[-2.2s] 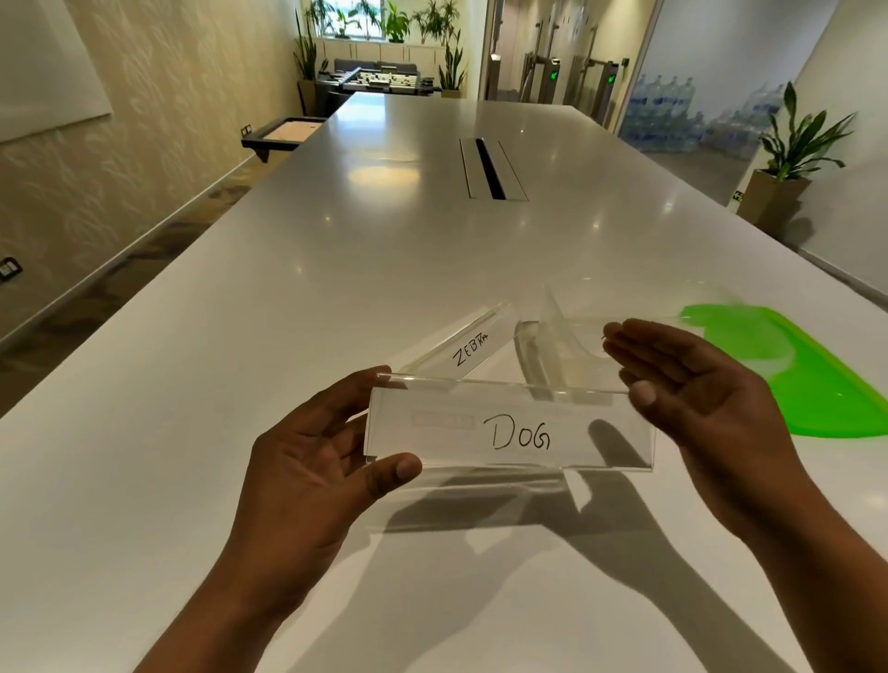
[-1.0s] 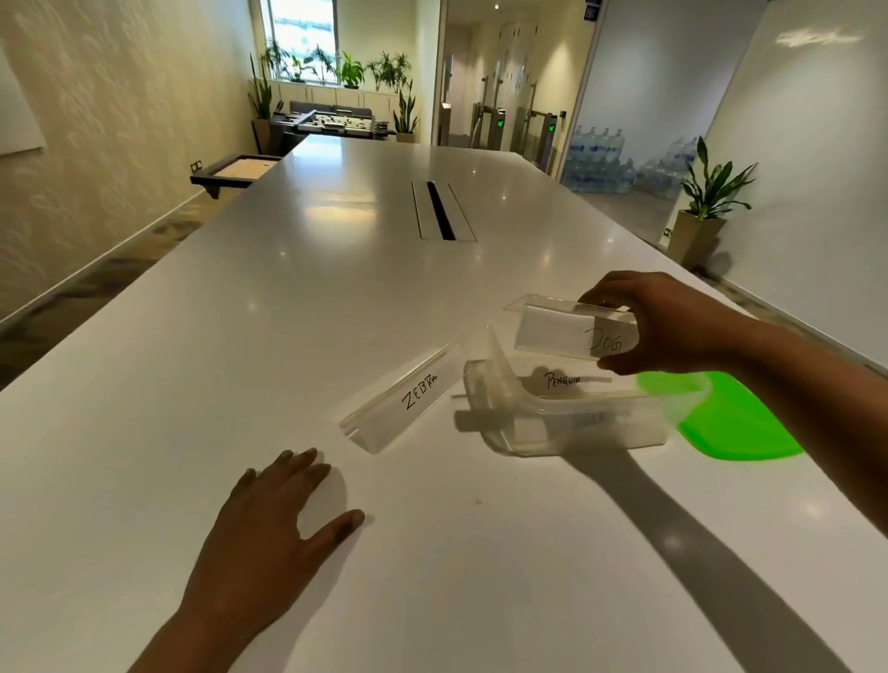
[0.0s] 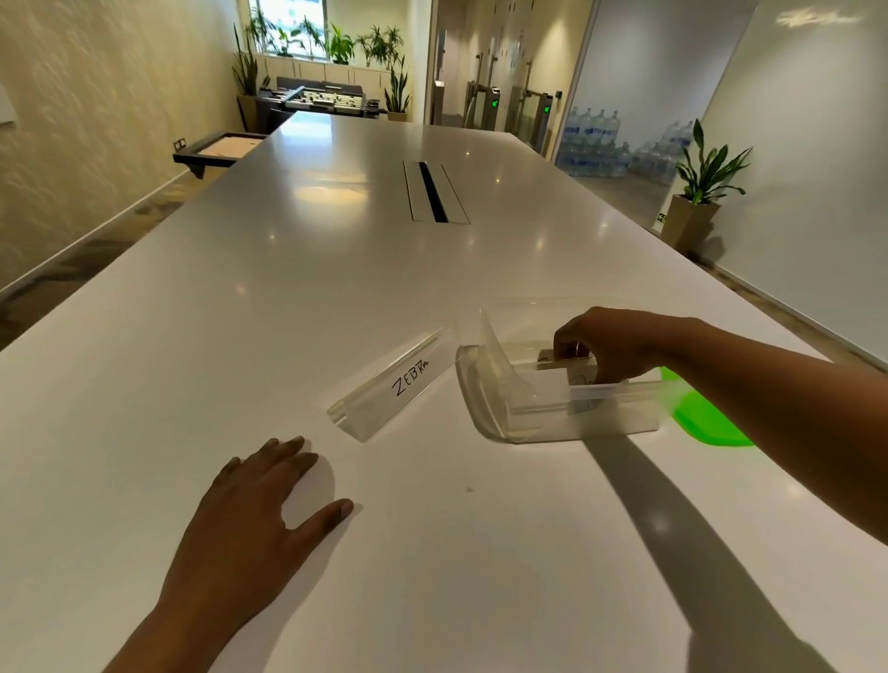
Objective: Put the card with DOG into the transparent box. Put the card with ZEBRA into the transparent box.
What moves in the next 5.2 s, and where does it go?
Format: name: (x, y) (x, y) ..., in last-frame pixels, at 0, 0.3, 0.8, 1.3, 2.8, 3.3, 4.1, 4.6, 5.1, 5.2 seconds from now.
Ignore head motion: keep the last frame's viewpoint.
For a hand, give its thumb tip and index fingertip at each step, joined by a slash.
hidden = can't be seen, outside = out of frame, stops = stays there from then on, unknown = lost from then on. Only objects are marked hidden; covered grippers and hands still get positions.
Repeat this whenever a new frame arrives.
DOG card in clear holder: (572, 386) (573, 396) (583, 402) stops
ZEBRA card in clear holder: (395, 383) (395, 383) (395, 383) (395, 383) (377, 380) (330, 447) (379, 486) (412, 461) stops
left hand: (347, 504)/(317, 449) (347, 504)/(315, 451) (348, 503)/(316, 450) (347, 501)/(318, 450) (350, 391)/(341, 369) (271, 469)/(270, 437) (300, 529)/(288, 423) (349, 550)/(309, 413) (339, 550)/(310, 417) (339, 550)/(310, 419)
right hand: (586, 388)/(563, 364) (586, 390)/(560, 375) (542, 328)/(543, 304) (434, 520)/(441, 462) (428, 522)/(435, 451) (432, 527)/(440, 447) (497, 514)/(477, 430) (559, 507)/(517, 417) (557, 507)/(510, 410) (553, 504)/(510, 411)

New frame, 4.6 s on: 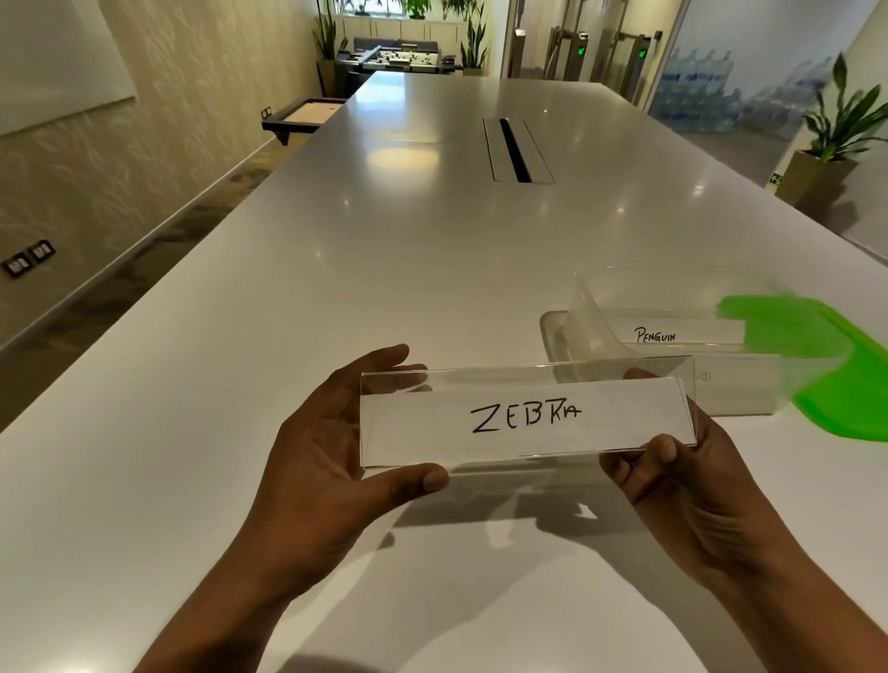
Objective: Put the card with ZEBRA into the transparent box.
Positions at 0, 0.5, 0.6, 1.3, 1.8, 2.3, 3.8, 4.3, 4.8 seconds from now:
ZEBRA card in clear holder: (527, 413) (529, 415) (528, 416) (564, 448) (613, 436) (679, 317) (669, 316) stops
left hand: (458, 492)/(418, 361) (454, 491)/(421, 364) (454, 491)/(421, 366) (503, 517)/(478, 403) (566, 513)/(522, 363) (473, 442)/(423, 364) (478, 446)/(432, 381) stops
right hand: (692, 476)/(630, 382) (686, 476)/(618, 375) (682, 472)/(617, 376) (692, 438)/(653, 319) (634, 502)/(584, 373) (686, 375)/(660, 276) (674, 347)/(651, 294) (674, 346)/(648, 296) (673, 349)/(648, 302)

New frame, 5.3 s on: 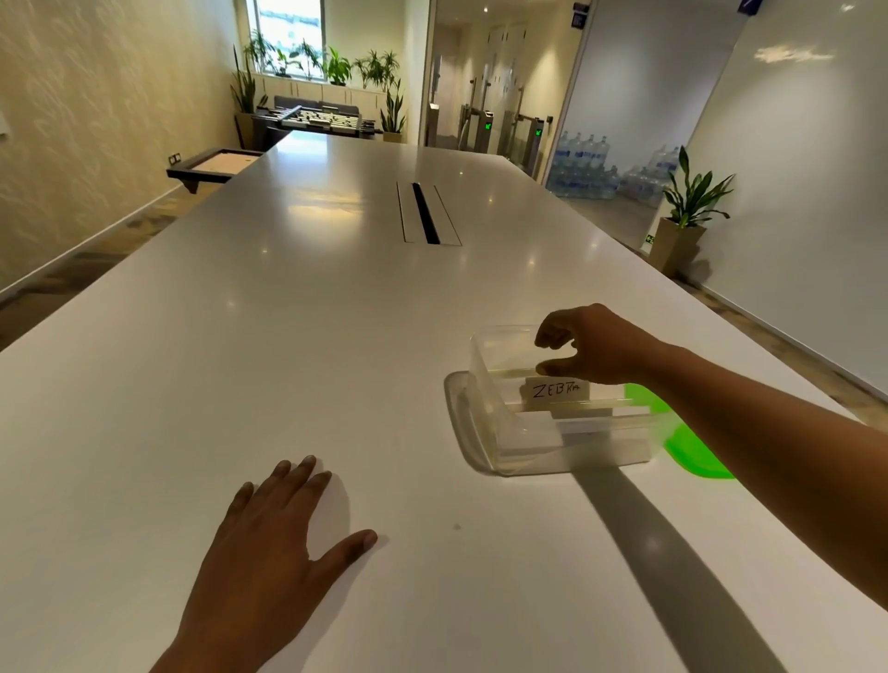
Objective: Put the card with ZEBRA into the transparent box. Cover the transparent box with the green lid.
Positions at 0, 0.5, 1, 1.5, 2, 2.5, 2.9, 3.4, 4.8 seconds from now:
green plastic lid: (691, 441) (691, 441) (691, 441) (691, 441) (691, 441) (691, 441) (691, 441) (691, 441) (665, 318)
left hand: (368, 533)/(327, 458) (363, 526)/(324, 457) (362, 526)/(325, 459) (371, 533)/(328, 465) (372, 532)/(329, 462) (427, 519)/(390, 436) (478, 469)/(444, 418) (480, 471)/(436, 427) (510, 290)/(517, 300)
right hand: (540, 371)/(538, 345) (452, 483)/(461, 451) (415, 569)/(437, 482) (428, 566)/(441, 478) (430, 566)/(444, 478) (621, 436)/(622, 412) (691, 447)/(693, 415) (693, 462)/(683, 437) (717, 257)/(709, 262)

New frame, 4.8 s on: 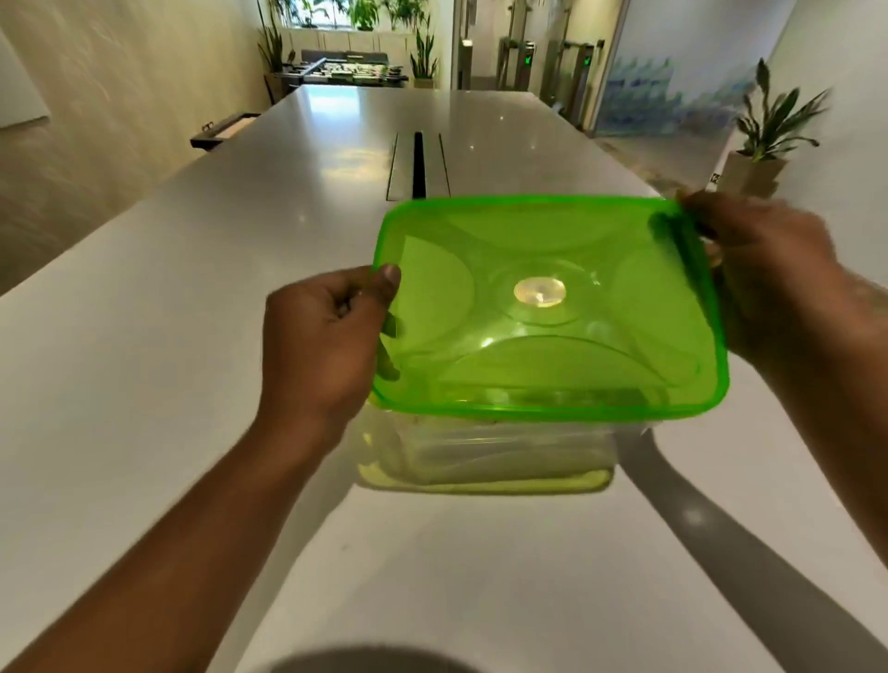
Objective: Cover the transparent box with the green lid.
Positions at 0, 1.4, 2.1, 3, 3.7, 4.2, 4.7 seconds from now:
green plastic lid: (547, 305) (524, 355) (516, 398) stops
left hand: (386, 263)/(401, 275) (415, 301)/(402, 339) (400, 318)/(404, 353) (389, 417)/(397, 432) (378, 432)/(388, 412) (379, 437)/(385, 412) (357, 373)/(370, 417)
right hand: (698, 200)/(687, 209) (598, 299)/(599, 320) (584, 324)/(583, 352) (643, 403)/(631, 423) (654, 420)/(626, 421) (653, 416)/(632, 434) (652, 336)/(628, 389)

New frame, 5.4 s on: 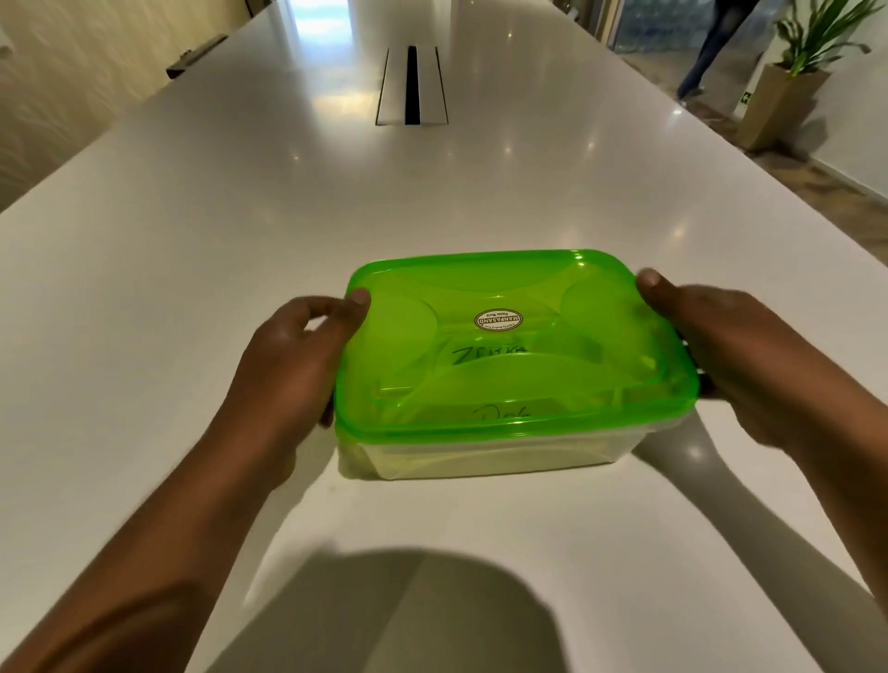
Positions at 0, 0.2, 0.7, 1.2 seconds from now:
left hand: (359, 284)/(363, 305) (350, 338)/(372, 337) (349, 339)/(381, 339) (337, 336)/(358, 331)
right hand: (635, 268)/(622, 322) (638, 325)/(639, 362) (655, 329)/(653, 374) (682, 320)/(655, 369)

